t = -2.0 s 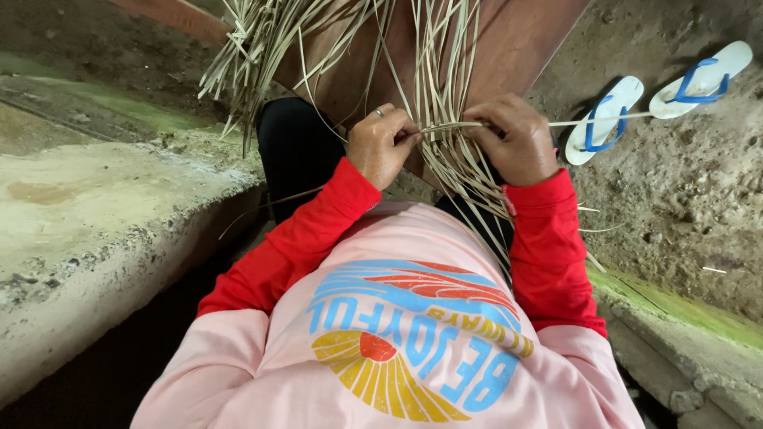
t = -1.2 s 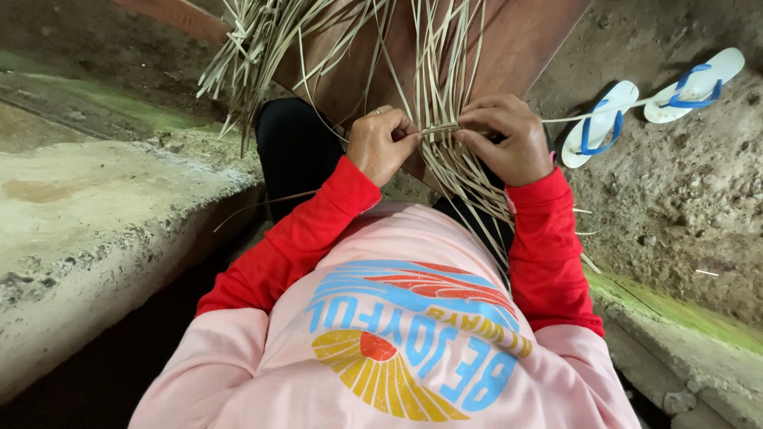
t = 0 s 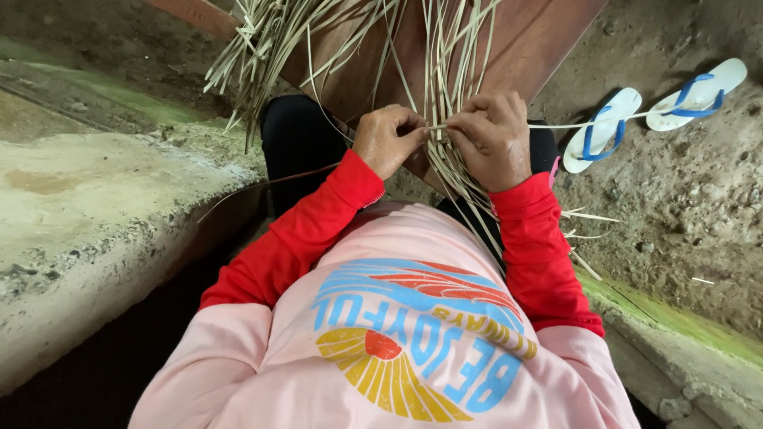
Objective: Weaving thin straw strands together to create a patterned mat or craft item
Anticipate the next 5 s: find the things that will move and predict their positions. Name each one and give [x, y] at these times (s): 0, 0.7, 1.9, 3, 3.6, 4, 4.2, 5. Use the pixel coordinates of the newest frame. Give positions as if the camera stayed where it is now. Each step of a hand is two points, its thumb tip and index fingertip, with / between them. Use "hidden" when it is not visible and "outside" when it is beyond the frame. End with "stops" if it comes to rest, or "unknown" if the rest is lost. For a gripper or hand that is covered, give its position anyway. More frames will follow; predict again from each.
right hand: [448, 123]/[448, 121] [432, 125]/[440, 119] [427, 149]/[427, 145] [441, 143]/[439, 139] [446, 130]/[449, 122] [436, 125]/[441, 116] [433, 142]/[440, 138] [450, 140]/[455, 155]

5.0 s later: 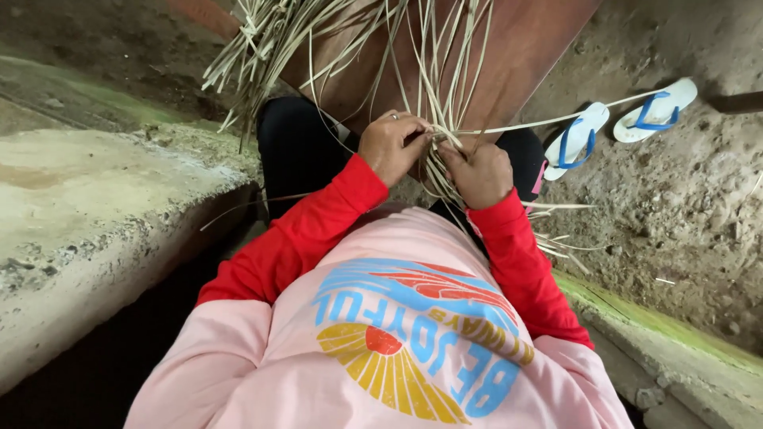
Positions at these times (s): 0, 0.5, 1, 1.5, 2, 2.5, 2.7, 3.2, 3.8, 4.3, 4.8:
left hand: [429, 135]/[427, 134] [429, 131]/[429, 133] [431, 139]/[429, 133] [433, 144]/[428, 138] [433, 152]/[426, 139] [432, 147]/[427, 143] [431, 146]/[427, 141] [431, 146]/[425, 142] [431, 144]/[428, 140] [431, 139]/[431, 137] [437, 140]/[428, 138]
right hand: [445, 145]/[450, 159] [434, 144]/[440, 136] [440, 131]/[458, 129] [441, 136]/[453, 131] [447, 147]/[440, 136] [450, 140]/[435, 127] [451, 139]/[449, 134] [448, 143]/[463, 142] [442, 137]/[449, 141] [443, 147]/[450, 141] [435, 156]/[443, 155]

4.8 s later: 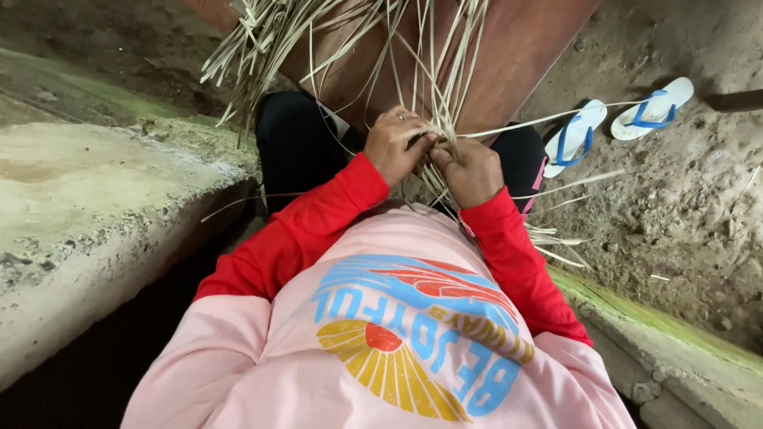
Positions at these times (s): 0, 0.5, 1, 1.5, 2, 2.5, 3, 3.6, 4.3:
right hand: [434, 152]/[441, 151] [450, 142]/[459, 129] [441, 140]/[449, 129] [441, 135]/[447, 132] [438, 153]/[438, 151] [445, 158]/[457, 158] [444, 155]/[447, 153] [454, 144]/[464, 130] [443, 133]/[461, 138]

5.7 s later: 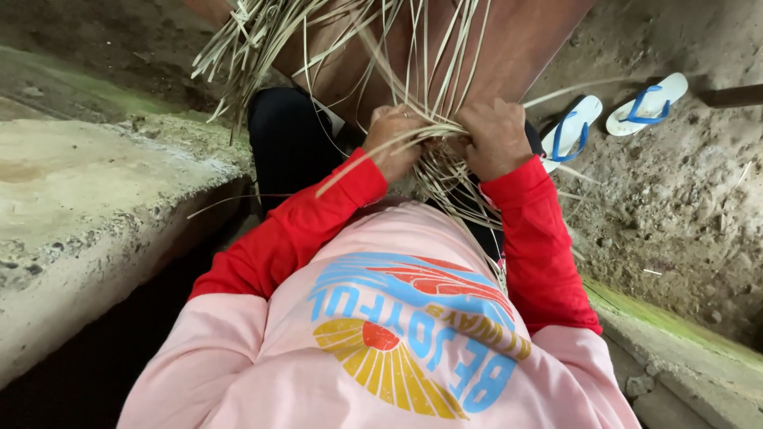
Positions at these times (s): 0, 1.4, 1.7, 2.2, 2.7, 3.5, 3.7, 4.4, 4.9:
partly woven straw piece: [439, 138] [433, 123] [438, 120] [437, 125] [437, 126] [438, 123] [438, 124] [441, 121] [441, 128]
left hand: [434, 144]/[433, 141] [434, 122]/[432, 120] [441, 119]/[434, 112] [394, 7]/[401, 23] [422, 129]/[414, 116] [410, 108]/[409, 120] [417, 114]/[406, 122] [425, 106]/[406, 117] [419, 137]/[390, 140]
right hand: [467, 138]/[459, 129] [430, 150]/[444, 115] [390, 168]/[458, 117] [437, 159]/[460, 104] [431, 148]/[461, 102] stops

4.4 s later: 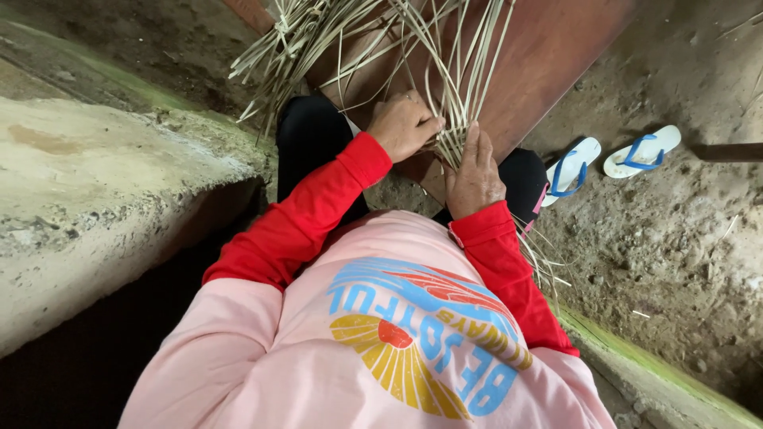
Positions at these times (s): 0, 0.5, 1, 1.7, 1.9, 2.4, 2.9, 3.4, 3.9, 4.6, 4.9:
partly woven straw piece: [453, 143] [454, 149] [465, 180] [454, 171] [471, 160] [469, 164] [468, 120] [480, 94] [477, 165] stops
bunch of loose straw strands: [291, 54] [291, 54] [291, 54] [291, 54] [291, 54] [308, 9] outside outside outside [336, 11] [371, 26]
left hand: [440, 127]/[421, 136] [435, 153]/[405, 154] [497, 165]/[441, 105] [460, 53]/[436, 25] [311, 18]/[320, 44] [298, 81]/[290, 74] [231, 56]/[241, 40] [146, 70]/[144, 17] [225, 111]/[242, 79] [279, 130]/[292, 109] [299, 143]/[318, 133]
right hand: [443, 164]/[474, 125] [445, 162]/[473, 128] [459, 198]/[473, 165] [448, 196]/[478, 151] [462, 184]/[492, 139] [452, 194]/[497, 141] [413, 157]/[410, 124] [423, 122]/[436, 86] [489, 126]/[491, 120] outside outside

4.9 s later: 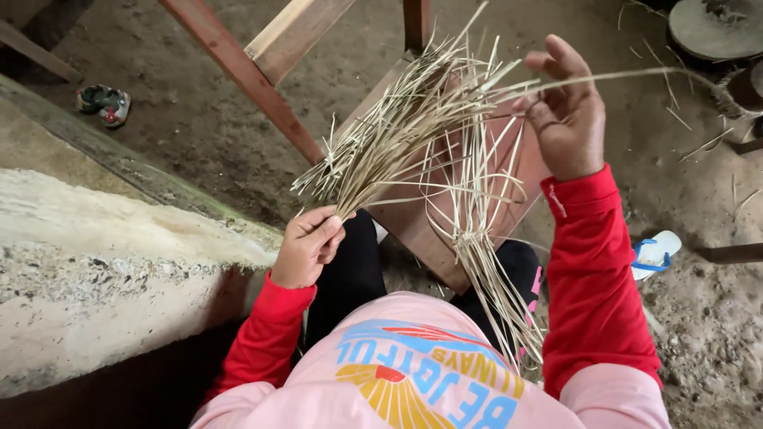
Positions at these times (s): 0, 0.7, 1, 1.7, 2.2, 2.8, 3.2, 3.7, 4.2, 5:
bunch of loose straw strands: [387, 143] [367, 145] [376, 147] [396, 161] [406, 165] [393, 152] [396, 146] [399, 150] [394, 157] [401, 162]
single straw strand: hidden hidden hidden hidden hidden hidden hidden hidden [442, 197] [493, 193]
left hand: [340, 220]/[353, 214] [331, 212]/[343, 207] [337, 216]/[337, 217] [343, 220]/[352, 219] [345, 222]/[355, 210] [343, 223]/[345, 208] [341, 223]/[341, 213] [344, 221]/[346, 223] [351, 225]/[356, 219] [356, 228]/[363, 219]
right hand: [532, 102]/[549, 47] [522, 138]/[524, 131] [553, 143]/[549, 136] [524, 166]/[526, 150] [579, 111]/[581, 110] [581, 128]/[576, 120] [591, 153]/[585, 153] [546, 176]/[565, 145] [435, 213]/[428, 188] [481, 192]/[462, 194]

